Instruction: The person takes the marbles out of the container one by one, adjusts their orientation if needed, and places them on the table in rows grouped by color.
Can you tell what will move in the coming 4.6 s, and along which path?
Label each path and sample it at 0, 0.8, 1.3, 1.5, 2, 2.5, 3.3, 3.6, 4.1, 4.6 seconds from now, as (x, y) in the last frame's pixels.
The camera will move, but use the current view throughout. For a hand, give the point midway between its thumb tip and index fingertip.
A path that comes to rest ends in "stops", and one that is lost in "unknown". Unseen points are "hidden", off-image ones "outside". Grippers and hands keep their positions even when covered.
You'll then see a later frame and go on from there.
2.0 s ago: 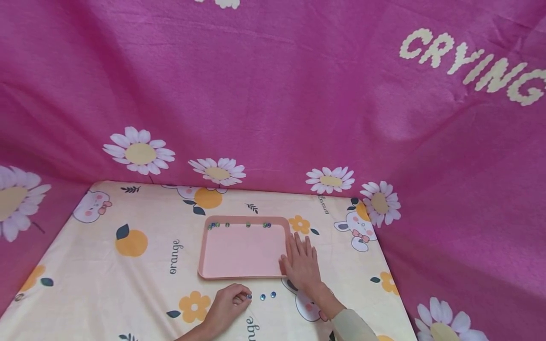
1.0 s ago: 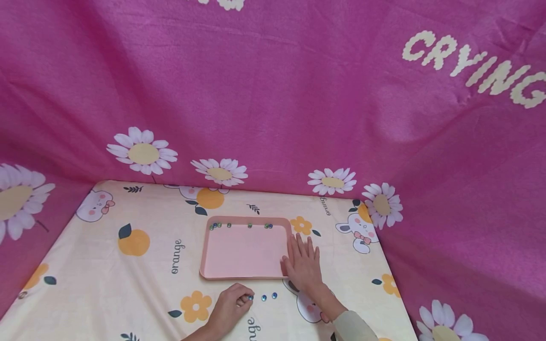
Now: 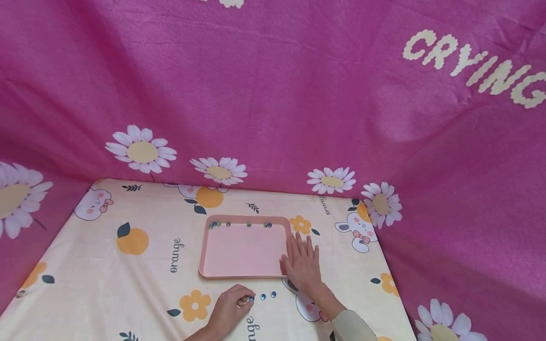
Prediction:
left hand: (259, 293) (258, 287) (272, 259) (279, 246) (273, 230) (276, 226) (277, 223) (276, 223) (276, 223) (275, 227)

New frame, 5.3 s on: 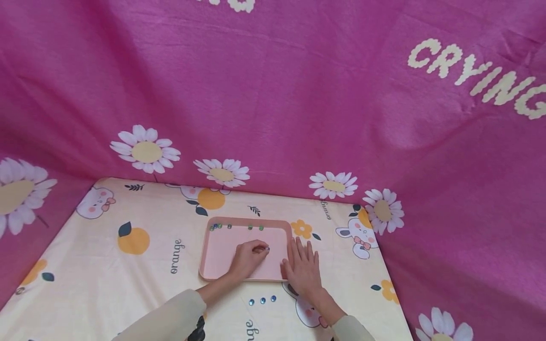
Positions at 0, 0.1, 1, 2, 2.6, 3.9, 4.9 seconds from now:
blue glass marble: (267, 248) (266, 250) (246, 288) (236, 301) stops
left hand: (273, 245) (272, 247) (254, 282) (245, 296) (245, 297) (245, 296) (225, 253)

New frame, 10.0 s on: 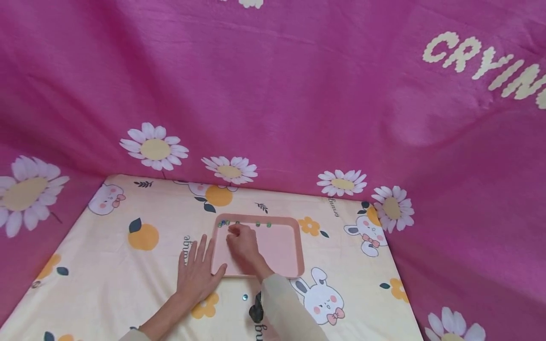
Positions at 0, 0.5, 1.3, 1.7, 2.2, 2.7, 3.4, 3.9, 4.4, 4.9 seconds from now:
blue glass marble: (224, 222) (224, 222) (224, 222) (224, 223) (224, 222) (224, 222) (224, 222) (228, 222) (232, 222) (243, 232)
right hand: (235, 228) (231, 225) (228, 221) (228, 221) (228, 219) (229, 220) (228, 218) (231, 219) (237, 217) (247, 230)

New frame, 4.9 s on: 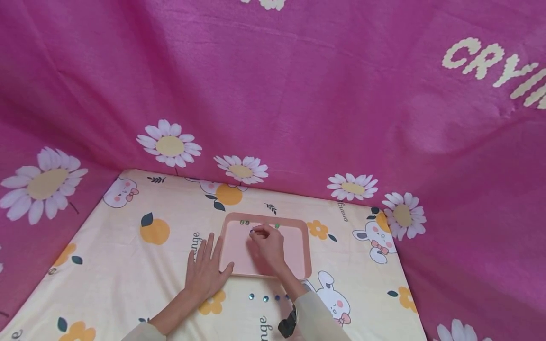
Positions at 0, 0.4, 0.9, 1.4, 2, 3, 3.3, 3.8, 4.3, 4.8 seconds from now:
blue glass marble: (252, 231) (252, 255) (245, 279) (242, 285) (240, 288) stops
right hand: (256, 229) (255, 251) (249, 277) (245, 282) (244, 284) (243, 285) (243, 284) (244, 282) (267, 248) (285, 226)

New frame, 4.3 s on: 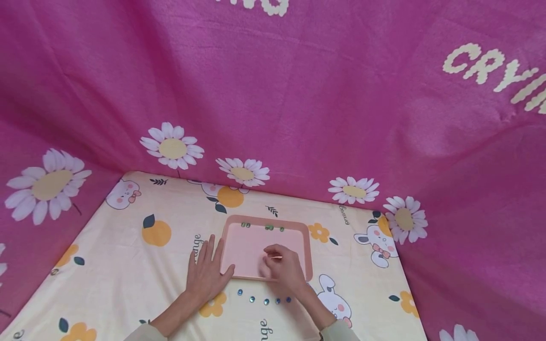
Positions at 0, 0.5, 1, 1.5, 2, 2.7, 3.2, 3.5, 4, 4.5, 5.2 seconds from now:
green glass marble: (282, 229) (282, 229) (282, 229) (284, 226) (290, 230) (304, 236) (323, 262) (312, 277) (299, 302) (293, 315) (293, 321)
right hand: (268, 250) (286, 228) (287, 227) (286, 227) (287, 229) (285, 229) (291, 248) (294, 266) (293, 294) (289, 308) (288, 314)

